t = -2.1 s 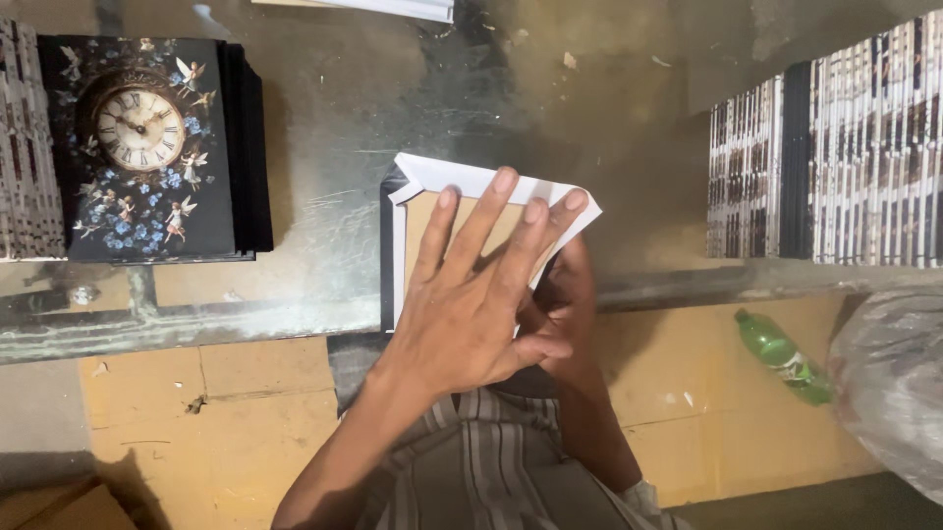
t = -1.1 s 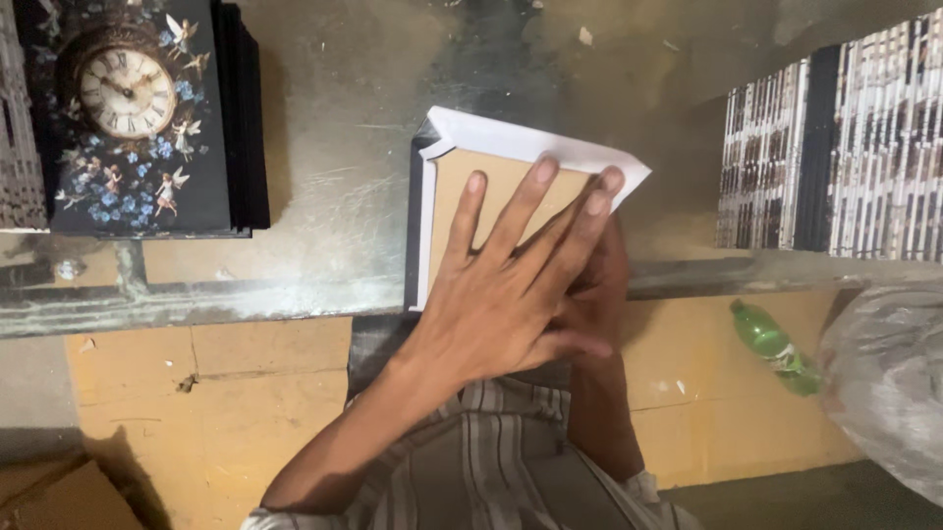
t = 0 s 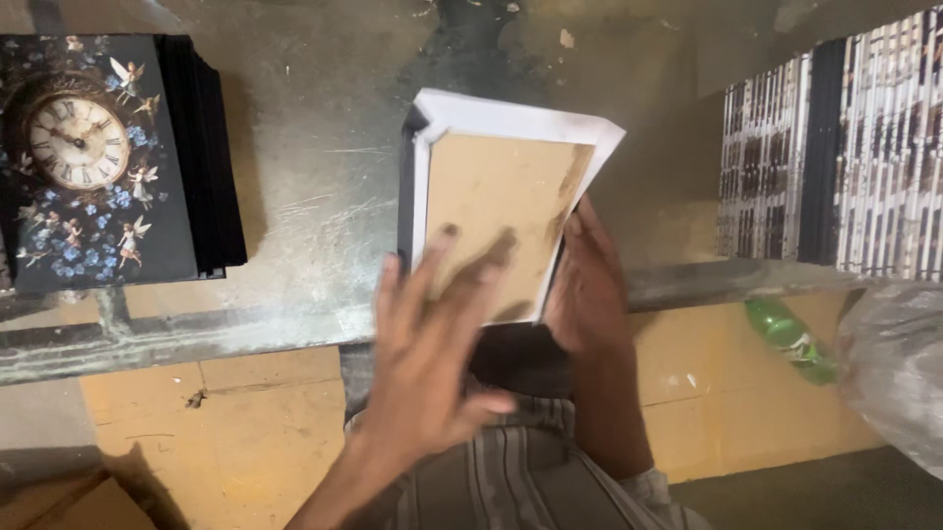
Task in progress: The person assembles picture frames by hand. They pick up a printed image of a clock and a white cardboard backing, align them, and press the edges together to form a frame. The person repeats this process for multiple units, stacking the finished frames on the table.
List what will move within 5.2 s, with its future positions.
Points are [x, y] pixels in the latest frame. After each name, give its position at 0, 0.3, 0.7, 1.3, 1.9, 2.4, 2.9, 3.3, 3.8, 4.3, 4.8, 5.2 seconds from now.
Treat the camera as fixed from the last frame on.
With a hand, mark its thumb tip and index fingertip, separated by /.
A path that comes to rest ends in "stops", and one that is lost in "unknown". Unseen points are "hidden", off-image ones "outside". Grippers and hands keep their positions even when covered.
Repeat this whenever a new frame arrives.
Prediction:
cardboard panel with black printed paper wrap: [498, 213] [483, 279] [482, 264] [475, 268] [428, 274] [439, 305] [454, 286] [456, 283] [450, 274] [440, 286] [436, 287] [466, 273]
left hand: [519, 389]/[485, 258] [431, 248]/[389, 141] [450, 267]/[476, 205] [496, 322]/[474, 216] [419, 300]/[309, 219] [363, 307]/[361, 279] [351, 257]/[401, 253] [380, 242]/[417, 255] [378, 233]/[393, 216] [397, 266]/[355, 173] [372, 219]/[362, 185] [393, 213]/[418, 232]
right hand: [565, 220]/[545, 179] [483, 240]/[470, 203] [480, 260]/[492, 202] [482, 263]/[483, 223] [433, 288]/[450, 202] [488, 316]/[497, 302] [531, 229]/[507, 225] [517, 226]/[512, 236] [510, 217]/[492, 206] [487, 209]/[484, 184] [501, 213]/[499, 203] [526, 200]/[529, 198]

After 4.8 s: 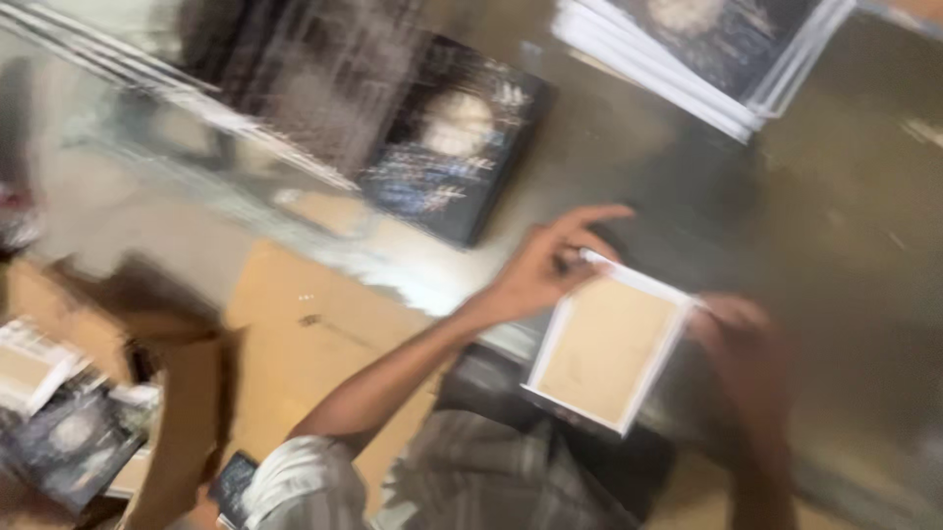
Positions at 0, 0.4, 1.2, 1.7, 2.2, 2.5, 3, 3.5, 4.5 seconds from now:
cardboard panel with black printed paper wrap: [607, 346] [660, 353] [645, 353] [639, 357] [636, 357] [626, 359] [636, 358] [635, 357] [619, 354]
left hand: [610, 265]/[624, 236] [627, 271]/[628, 296] [610, 283]/[634, 278] [612, 295]/[625, 285] [599, 335]/[647, 303] [588, 328]/[626, 304] [721, 225]/[747, 201] [759, 237]/[793, 209] [749, 243]/[791, 233]
right hand: [698, 325]/[696, 315] [733, 330]/[734, 330] [694, 326]/[706, 317] [695, 336]/[703, 326] [648, 370]/[687, 307] [641, 362]/[675, 315] [660, 348]/[688, 320] [650, 342]/[796, 313] [640, 334]/[787, 334]

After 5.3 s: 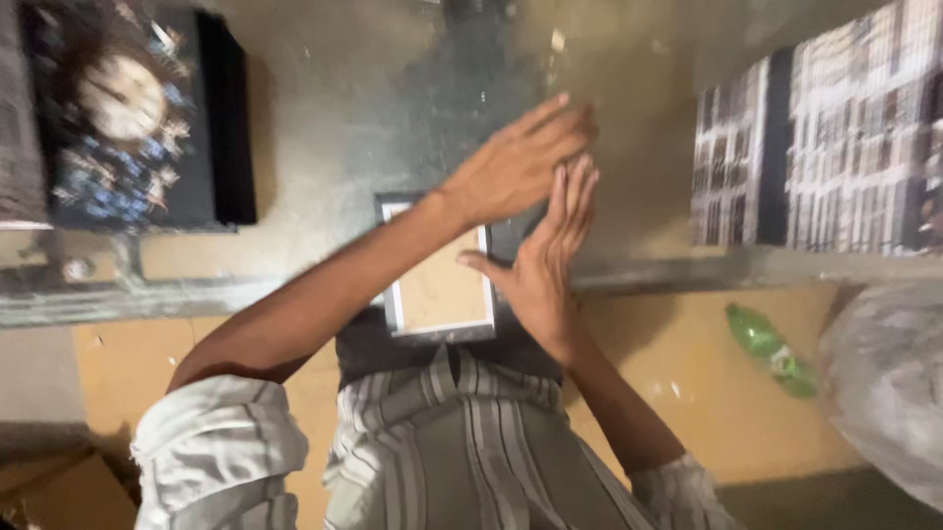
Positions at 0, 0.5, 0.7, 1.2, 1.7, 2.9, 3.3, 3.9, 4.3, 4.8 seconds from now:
cardboard panel with black printed paper wrap: [438, 271] [440, 300] [430, 292] [285, 201] [46, 137] [165, 100] stops
cardboard panel with black printed paper wrap: hidden hidden outside hidden hidden outside [500, 283] [490, 224] [491, 224] [486, 215]
left hand: [556, 182]/[585, 150] [479, 156]/[484, 123] [472, 159]/[468, 134] [202, 179]/[224, 170] [274, 163]/[197, 102] outside [521, 244]/[542, 202] [440, 202]/[468, 177] [447, 225]/[468, 185] [471, 160]/[435, 143]
right hand: [458, 262]/[568, 175] [447, 292]/[541, 187] [446, 303]/[531, 173] [503, 259]/[597, 187] [506, 238]/[572, 171] [578, 198]/[642, 129] [572, 257]/[557, 219] [543, 193]/[528, 165] [512, 223]/[513, 173] [478, 251]/[549, 139]

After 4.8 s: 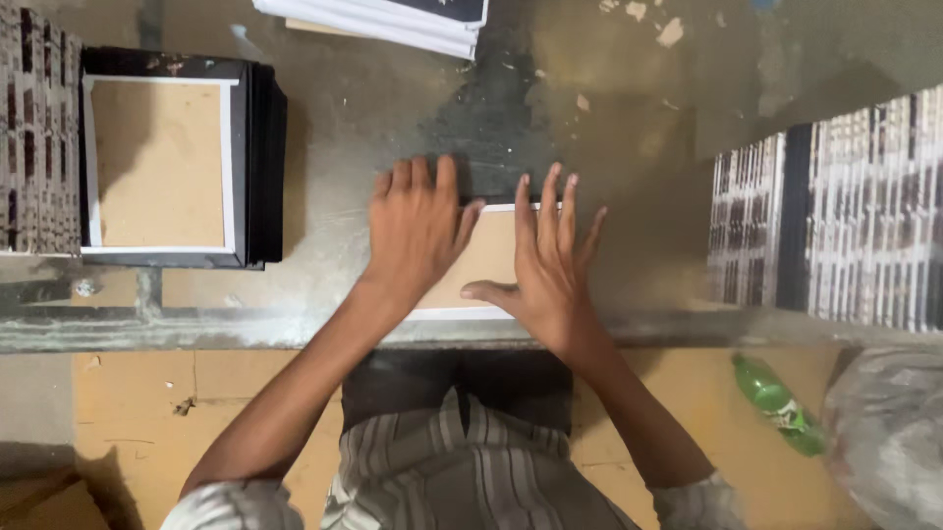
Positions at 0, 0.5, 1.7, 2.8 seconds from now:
cardboard panel with black printed paper wrap: [483, 259] [495, 286] [474, 283] [512, 284]
left hand: [471, 203]/[436, 184] [426, 246]/[457, 142] [496, 268]/[501, 193] [471, 217]/[500, 224]
right hand: [474, 290]/[549, 187] [557, 307]/[551, 294] [514, 313]/[559, 236] [590, 238]/[567, 246]

